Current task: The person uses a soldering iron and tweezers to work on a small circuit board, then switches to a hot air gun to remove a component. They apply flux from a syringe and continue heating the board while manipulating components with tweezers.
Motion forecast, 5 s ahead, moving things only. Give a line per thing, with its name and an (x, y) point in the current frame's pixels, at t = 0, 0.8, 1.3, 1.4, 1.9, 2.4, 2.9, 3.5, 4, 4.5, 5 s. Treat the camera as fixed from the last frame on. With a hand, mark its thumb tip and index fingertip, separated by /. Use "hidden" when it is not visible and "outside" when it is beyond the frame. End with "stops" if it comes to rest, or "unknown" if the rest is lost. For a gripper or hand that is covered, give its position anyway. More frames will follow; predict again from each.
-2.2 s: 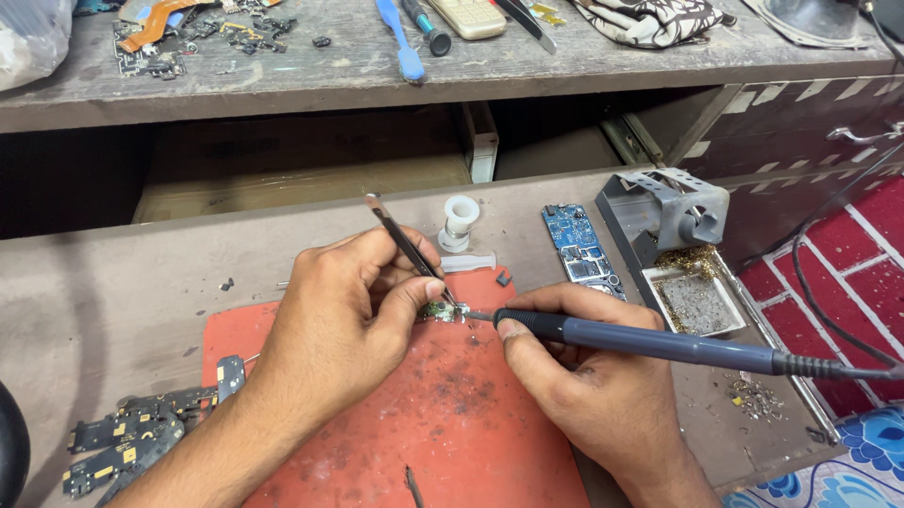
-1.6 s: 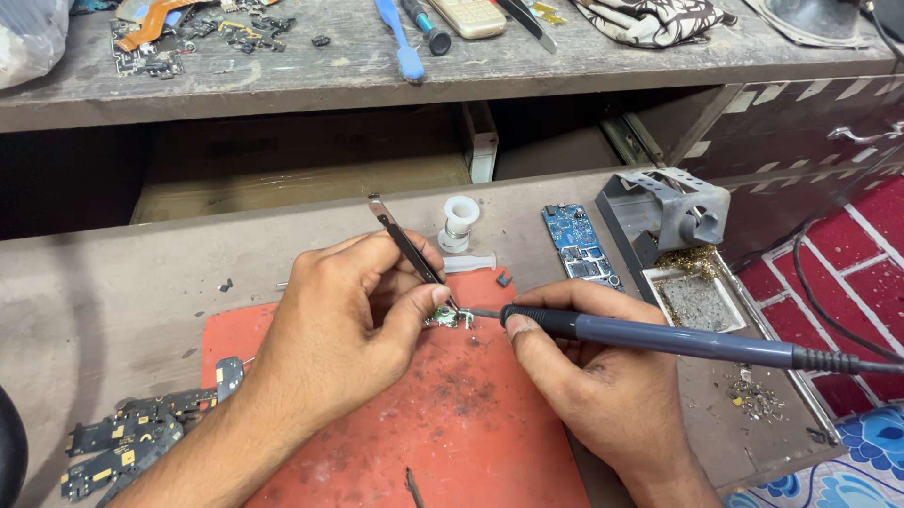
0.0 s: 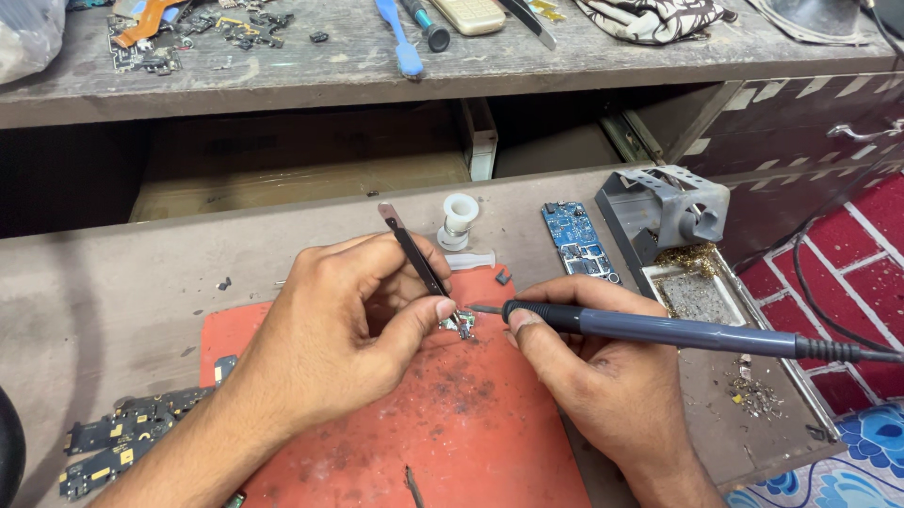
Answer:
blue-grey soldering iron: (662, 330) (666, 331) (681, 336) (681, 337) (673, 339) (686, 350) (660, 348) (657, 347) (647, 358) stops
black tweezers: (418, 261) (424, 265) (430, 220) (441, 212) (462, 225) (435, 210) (389, 249) stops
tiny metal connector: (465, 334) (467, 332) (470, 288) (479, 280) (488, 285) stops
left hand: (439, 304)/(436, 294) (445, 299)/(441, 291) (445, 258)/(443, 238) (460, 250)/(460, 220) (476, 260)/(465, 251) (452, 250)/(449, 228) (410, 284)/(412, 274) (418, 285)/(414, 283) stops
right hand: (521, 316)/(518, 308) (525, 316)/(520, 309) (539, 306)/(536, 298) (536, 305)/(533, 298) (534, 305)/(533, 295) (539, 304)/(538, 290) (520, 336)/(514, 318) (514, 336)/(511, 321) stops

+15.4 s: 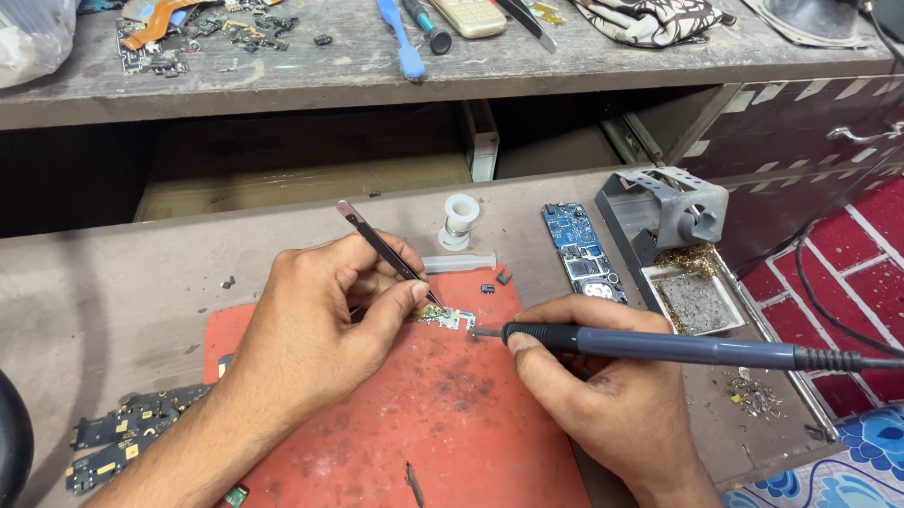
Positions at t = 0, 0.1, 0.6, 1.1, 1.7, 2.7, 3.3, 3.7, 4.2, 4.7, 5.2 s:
blue-grey soldering iron: (660, 347) (660, 349) (661, 348) (663, 350) (663, 350) (665, 349) (784, 331) outside outside (877, 240) (863, 261)
black tweezers: (390, 254) (390, 256) (389, 254) (390, 255) (390, 256) (384, 247) (427, 248) (626, 163) (685, 165) (732, 167) (743, 155)
left hand: (412, 287)/(414, 283) (410, 287)/(413, 283) (412, 285)/(414, 281) (412, 287)/(414, 283) (412, 288)/(414, 284) (412, 283)/(413, 269) (449, 281)/(451, 253) (624, 215)/(632, 180) (701, 188)/(705, 176) (686, 192)/(699, 174) (698, 179)/(714, 163)
right hand: (522, 342)/(517, 329) (520, 342)/(518, 329) (522, 340)/(517, 331) (524, 340)/(518, 329) (525, 339)/(520, 330) (526, 338)/(521, 326) (689, 311)/(668, 265) (801, 247)/(804, 244) (780, 223)/(787, 227) (752, 223)/(760, 231) (737, 239)/(774, 225)

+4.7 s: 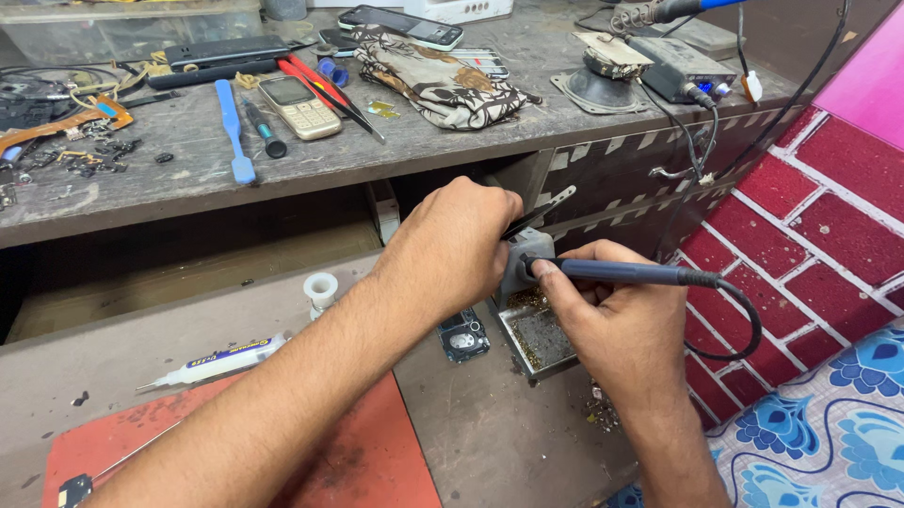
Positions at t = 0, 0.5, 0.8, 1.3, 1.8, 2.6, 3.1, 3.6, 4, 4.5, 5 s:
blue-grey soldering iron: (614, 272) (613, 289) (617, 278) (642, 289) (642, 289) hidden hidden hidden hidden hidden hidden
black tweezers: (523, 222) (524, 212) (529, 210) (533, 265) (484, 291) (527, 252) (501, 180) (492, 185) (479, 208) (457, 225) (442, 238)
black hot air gun with hose: hidden hidden hidden hidden hidden (232, 113) (232, 113) (232, 113) (252, 134) (280, 146) (268, 95)
left hand: (491, 245)/(502, 229) (495, 235)/(506, 221) (491, 238)/(504, 228) (478, 283)/(523, 247) (447, 311)/(445, 287) (413, 110)/(399, 40) (448, 139)/(439, 97) (429, 132)/(445, 111) (311, 168)/(279, 118) (296, 159)/(292, 196) (296, 134)/(295, 104)
right hand: (543, 266)/(555, 270) (536, 280)/(567, 263) (555, 268)/(574, 250) (527, 295)/(536, 286) (472, 284)/(462, 291) (517, 233)/(502, 249) (500, 132)/(478, 155) (488, 143)/(465, 163) (469, 168)/(447, 186) (444, 189)/(425, 203) (408, 221)/(383, 232)

